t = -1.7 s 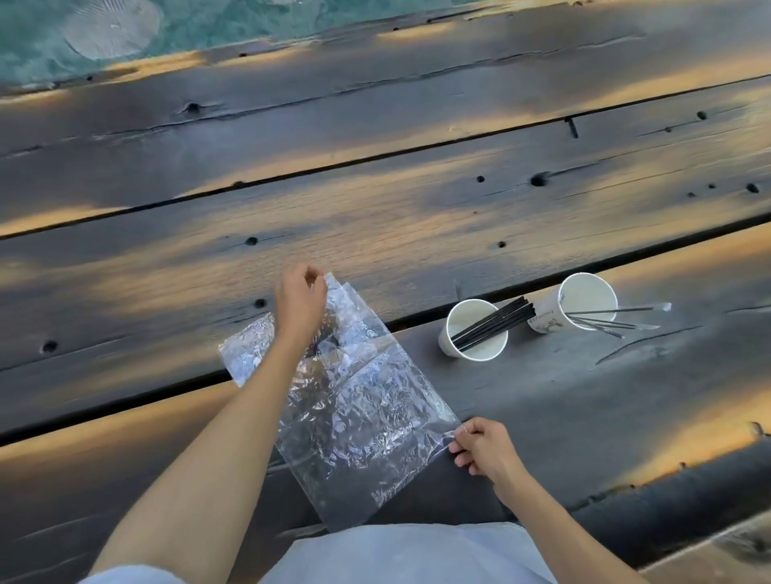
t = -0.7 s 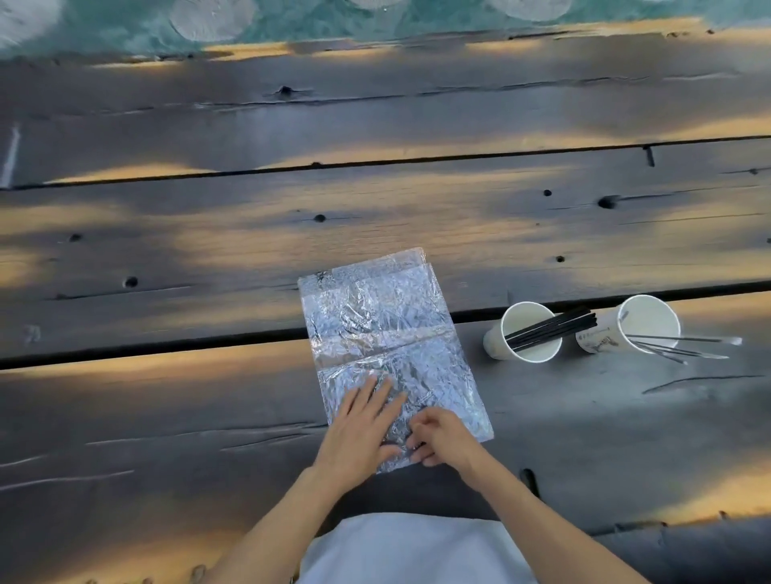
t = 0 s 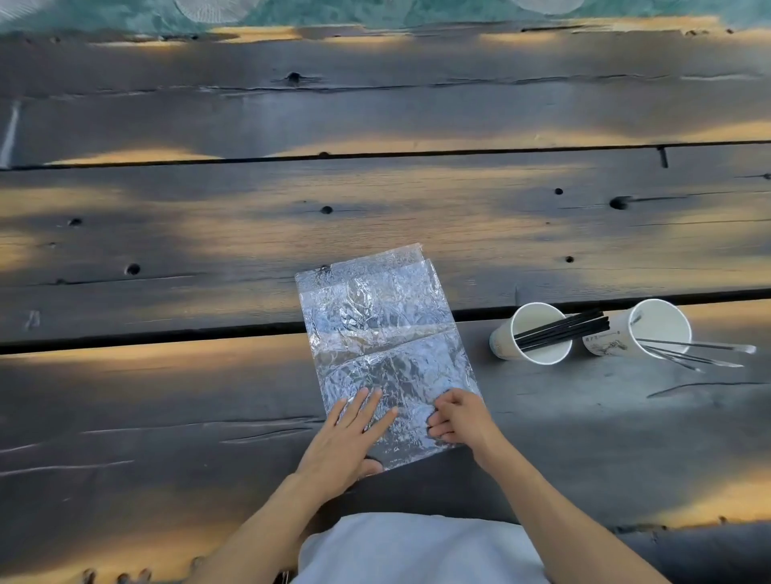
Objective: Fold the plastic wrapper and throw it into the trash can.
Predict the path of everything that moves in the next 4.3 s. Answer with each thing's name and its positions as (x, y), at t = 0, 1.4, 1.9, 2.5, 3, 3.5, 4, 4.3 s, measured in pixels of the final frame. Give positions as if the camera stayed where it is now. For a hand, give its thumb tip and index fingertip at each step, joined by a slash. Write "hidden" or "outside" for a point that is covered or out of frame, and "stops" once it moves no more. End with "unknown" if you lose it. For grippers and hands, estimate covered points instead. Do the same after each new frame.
clear plastic wrapper: (385, 355) (383, 377) (398, 448) (397, 446) (397, 436) (394, 436) (393, 445) (392, 449)
left hand: (380, 463)/(395, 405) (305, 327)/(310, 321) (287, 410)/(307, 408) (311, 471)/(323, 467) (371, 476)/(381, 479) (384, 462)/(394, 470) (355, 443)/(367, 448) (352, 407)/(365, 407)
right hand: (442, 406)/(436, 409) (445, 323)/(439, 318) (468, 373)/(457, 382) (474, 422)/(470, 432) (413, 468)/(408, 474) (422, 447)/(413, 455) (438, 423)/(429, 432) (415, 391)/(409, 395)

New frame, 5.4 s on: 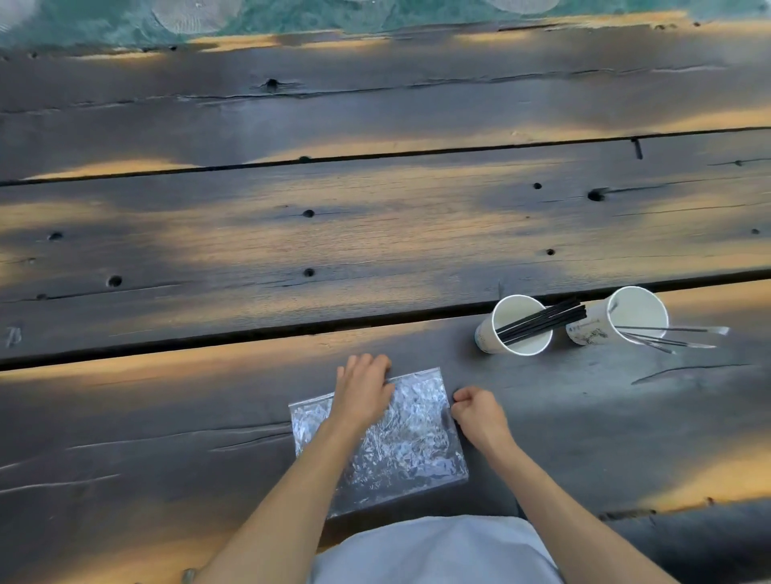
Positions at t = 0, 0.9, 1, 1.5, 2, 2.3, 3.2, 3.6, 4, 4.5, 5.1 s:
clear plastic wrapper: (385, 443) (377, 396) (380, 397) (384, 400) (387, 418) (390, 426) (395, 443) (401, 462) (412, 482) (386, 540) outside
left hand: (392, 378)/(390, 366) (325, 361)/(328, 354) (327, 367)/(329, 359) (320, 370)/(325, 377) (320, 382)/(335, 389) (331, 393)/(338, 390) (343, 454)/(347, 469) (353, 454)/(350, 463) (366, 470)/(360, 489) (326, 530)/(335, 537) outside
right hand: (460, 412)/(451, 403) (415, 375)/(416, 371) (420, 371)/(419, 372) (423, 363)/(421, 365) (434, 369)/(425, 371) (438, 369)/(429, 373) (454, 419)/(449, 427) (442, 433)/(459, 433) (448, 430)/(456, 429) (410, 455)/(424, 461) outside

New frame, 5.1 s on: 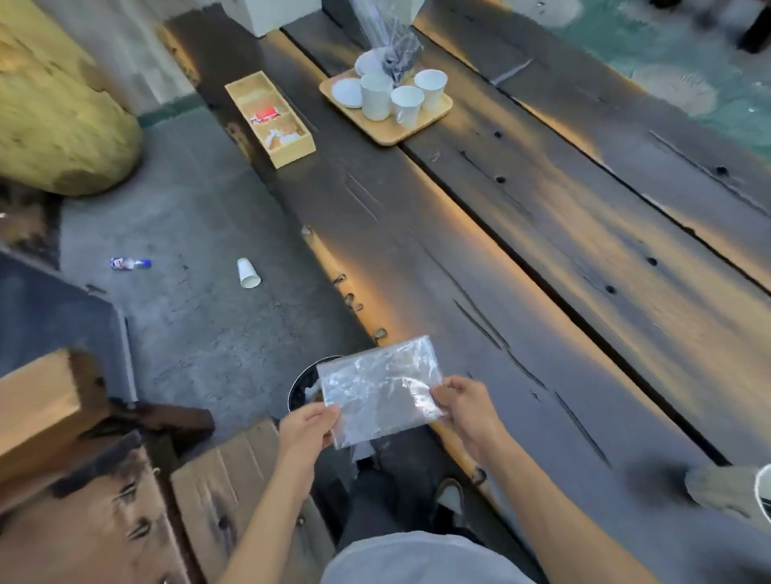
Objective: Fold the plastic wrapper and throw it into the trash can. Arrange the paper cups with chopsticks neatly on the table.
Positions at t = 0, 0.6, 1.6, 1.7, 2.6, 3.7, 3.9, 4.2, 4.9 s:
clear plastic wrapper: (381, 391) (285, 372) (314, 392) (315, 389) (315, 389) hidden hidden hidden hidden
left hand: (338, 408)/(343, 419) (281, 419)/(283, 419) (311, 417)/(311, 420) (312, 418)/(313, 423) (239, 281)/(193, 251) outside outside outside outside/(766, 456)
right hand: (433, 394)/(442, 402) (344, 368)/(338, 370) (355, 386)/(352, 386) (354, 388)/(353, 387) (272, 263)/(289, 217) outside outside outside outside

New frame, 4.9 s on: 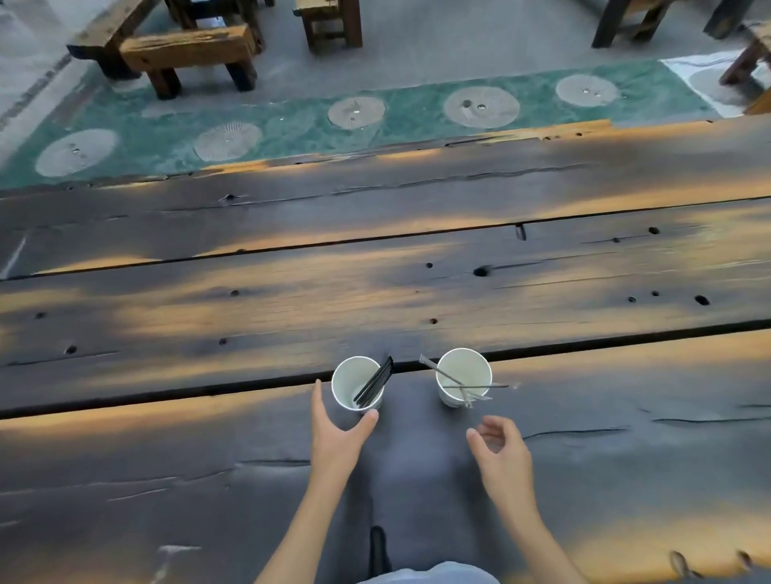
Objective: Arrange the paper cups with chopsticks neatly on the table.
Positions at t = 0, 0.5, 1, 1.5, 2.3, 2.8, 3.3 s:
paper cup with black chopsticks: (358, 385) (357, 388) (358, 384) (350, 342) (339, 227) (339, 209) (343, 210)
paper cup with thin wrapped sticks: (463, 377) (460, 374) (458, 368) (446, 329) (408, 186) (392, 178) (391, 181)
left hand: (377, 411)/(319, 378) (384, 409)/(348, 369) (387, 399)/(350, 364) (378, 345)/(342, 321) (359, 224)/(332, 206) (355, 203)/(329, 189) (359, 206)/(333, 191)
right hand: (469, 436)/(479, 423) (442, 405)/(472, 362) (439, 396)/(465, 356) (427, 356)/(453, 325) (398, 210)/(422, 188) (383, 198)/(404, 177) (382, 201)/(402, 179)

